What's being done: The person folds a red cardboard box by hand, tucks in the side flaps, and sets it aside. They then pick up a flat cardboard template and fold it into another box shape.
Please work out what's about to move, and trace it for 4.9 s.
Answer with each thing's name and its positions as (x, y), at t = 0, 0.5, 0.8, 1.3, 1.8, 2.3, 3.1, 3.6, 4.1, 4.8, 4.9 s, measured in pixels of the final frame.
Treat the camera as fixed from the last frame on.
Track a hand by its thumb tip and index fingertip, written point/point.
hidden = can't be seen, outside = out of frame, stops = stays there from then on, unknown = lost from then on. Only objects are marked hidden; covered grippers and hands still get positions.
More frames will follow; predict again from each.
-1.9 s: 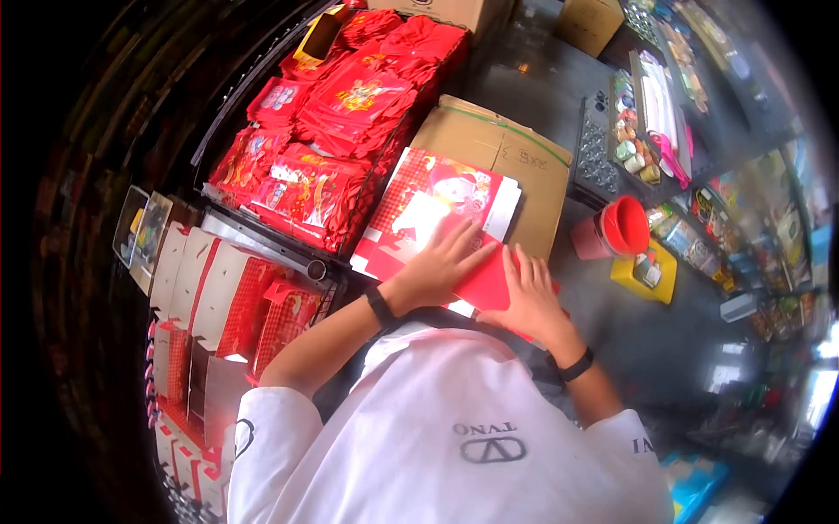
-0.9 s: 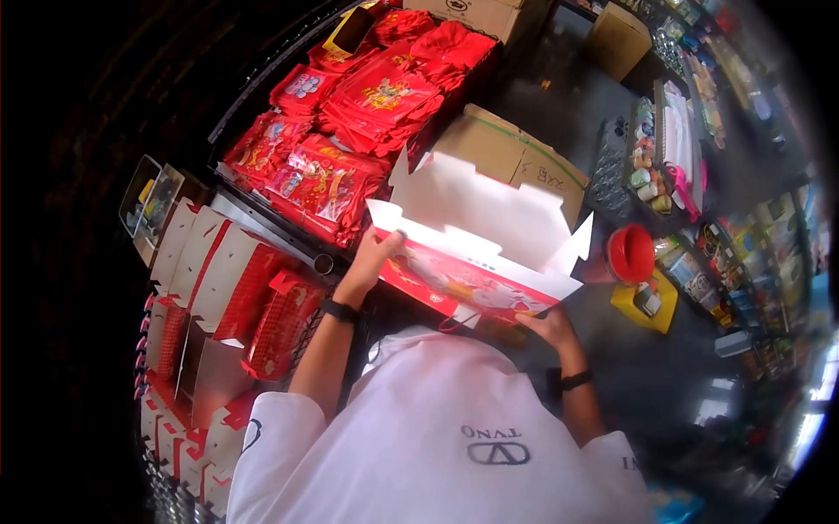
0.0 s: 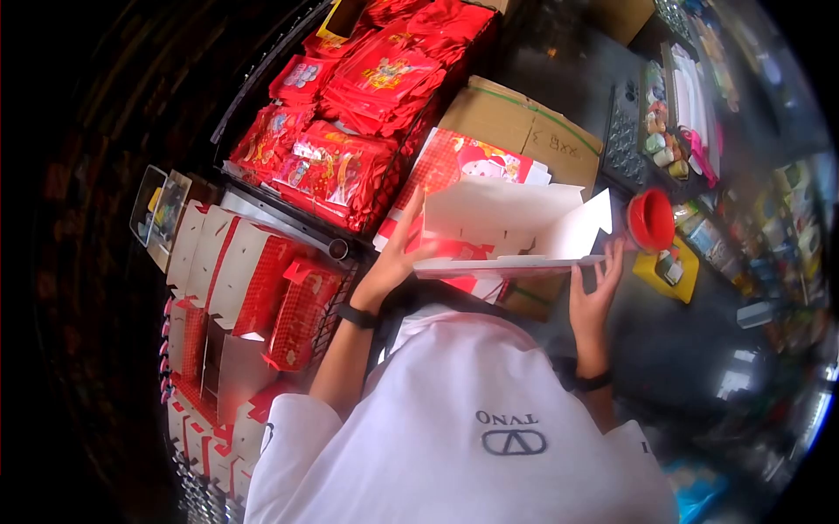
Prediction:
red and white cardboard gift box: (509, 233) (502, 247) (490, 246) (493, 247) (502, 253) (496, 248) (502, 264) (499, 261) (505, 265) (487, 272) (485, 270)
left hand: (440, 247)/(422, 192) (450, 267)/(441, 213) (446, 279)/(450, 237) (442, 248)/(433, 219) (445, 248)/(435, 218) (440, 247)/(433, 220) (424, 236)/(430, 229) (454, 258)/(440, 223) (460, 253)/(447, 224) (446, 268)/(428, 242) (443, 265)/(424, 236)
right hand: (580, 266)/(617, 241) (489, 250)/(496, 214) (473, 240)/(483, 205) (427, 304)/(442, 290) (462, 258)/(487, 257) (454, 277)/(466, 264) (462, 272)/(475, 264) (458, 283)/(475, 270) (468, 289)/(479, 274) (453, 264)/(458, 250) (452, 272)/(459, 248)

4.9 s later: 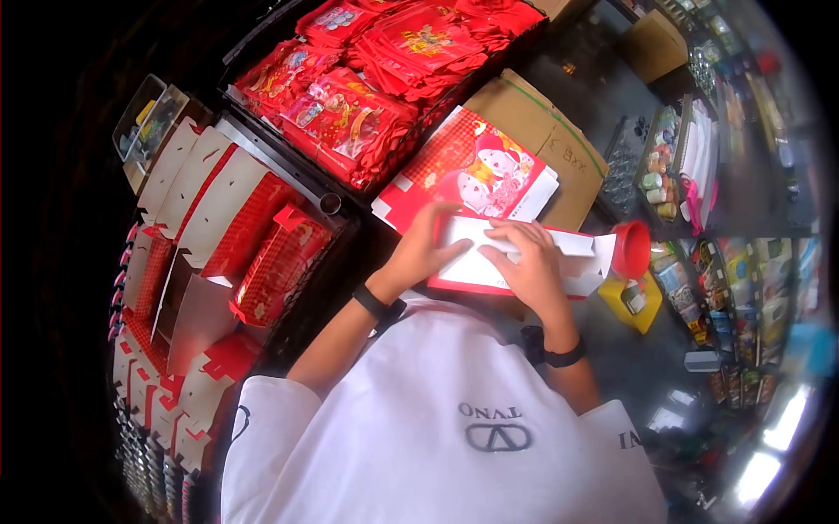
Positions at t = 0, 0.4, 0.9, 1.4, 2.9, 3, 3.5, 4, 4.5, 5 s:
red and white cardboard gift box: (511, 259) (508, 252) (507, 247) (532, 250) (556, 271) (556, 269) (543, 265) (536, 262) (538, 268) (541, 270)
left hand: (467, 244)/(453, 210) (461, 248)/(453, 206) (463, 247)/(456, 203) (485, 251)/(485, 205) (537, 257)/(539, 230) (535, 250)/(536, 227) (534, 227)/(523, 216) (544, 245)/(535, 225) (540, 258)/(546, 236) (532, 263)/(548, 242)
right hand: (483, 253)/(492, 231) (480, 256)/(495, 213) (483, 245)/(492, 206) (495, 243)/(501, 207) (600, 286)/(599, 281) (602, 285)/(602, 278) (597, 279)/(588, 279) (586, 263)/(593, 255) (579, 282)/(578, 282) (573, 283)/(592, 278)

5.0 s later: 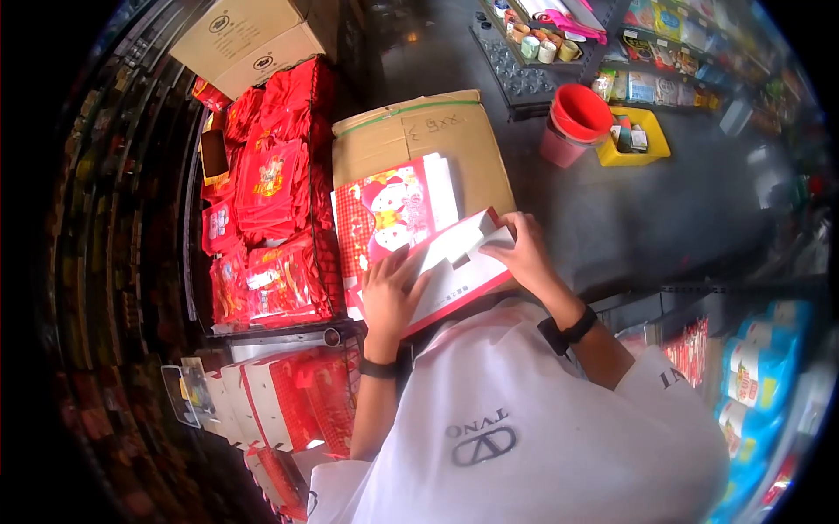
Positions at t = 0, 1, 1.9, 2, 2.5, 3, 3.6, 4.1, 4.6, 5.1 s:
red and white cardboard gift box: (443, 271) (441, 267) (421, 272) (420, 272) (414, 273) (421, 278) (432, 264) (429, 274) (424, 282) (427, 285)
left hand: (427, 276)/(421, 250) (458, 260)/(451, 230) (440, 257)/(447, 244) (439, 258)/(451, 243) (468, 272)/(468, 246) (473, 287)/(469, 264) (465, 268)/(466, 249) (474, 272)/(460, 259) (473, 284)/(454, 263) (475, 291)/(458, 265)
right hand: (487, 245)/(502, 219) (497, 245)/(505, 216) (499, 247)/(492, 235) (498, 247)/(490, 227) (488, 258)/(477, 221) (489, 252)/(478, 222) (508, 234)/(498, 200) (481, 258)/(471, 230) (465, 258)/(468, 215) (468, 249)/(475, 212)

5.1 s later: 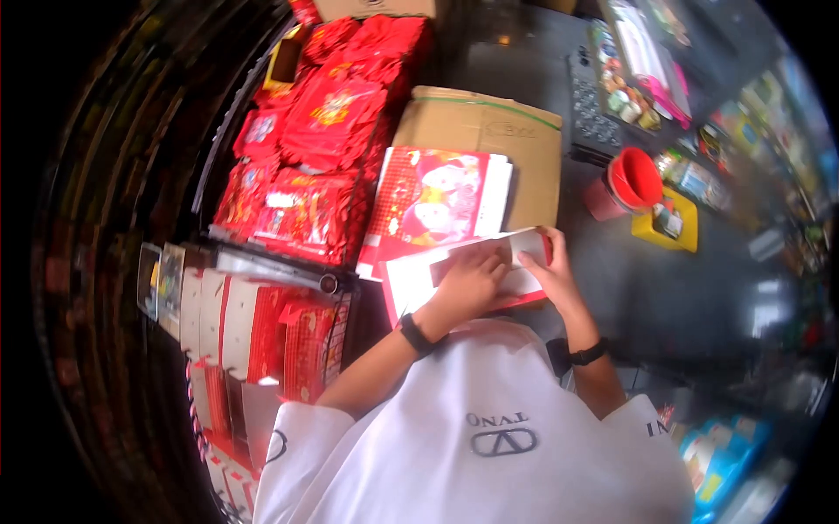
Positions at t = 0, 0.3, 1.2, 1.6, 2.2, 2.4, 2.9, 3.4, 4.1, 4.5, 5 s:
red and white cardboard gift box: (467, 274) (472, 279) (459, 287) (460, 286) (440, 281) (431, 281) (427, 280) (434, 279) stops
left hand: (511, 298)/(505, 268) (490, 314)/(498, 290) (436, 314)/(440, 265) (443, 304)/(440, 254) (417, 309)/(376, 256) (413, 309)/(372, 253) (414, 307)/(368, 250) unknown
right hand: (519, 257)/(537, 228) (523, 253)/(540, 231) (504, 286)/(512, 237) (471, 292)/(478, 248) (423, 296)/(410, 254) (417, 288)/(401, 252) (412, 280)/(398, 249) (418, 275)/(403, 246) (420, 275)/(402, 244) (418, 273)/(402, 245) (429, 277)/(412, 245)

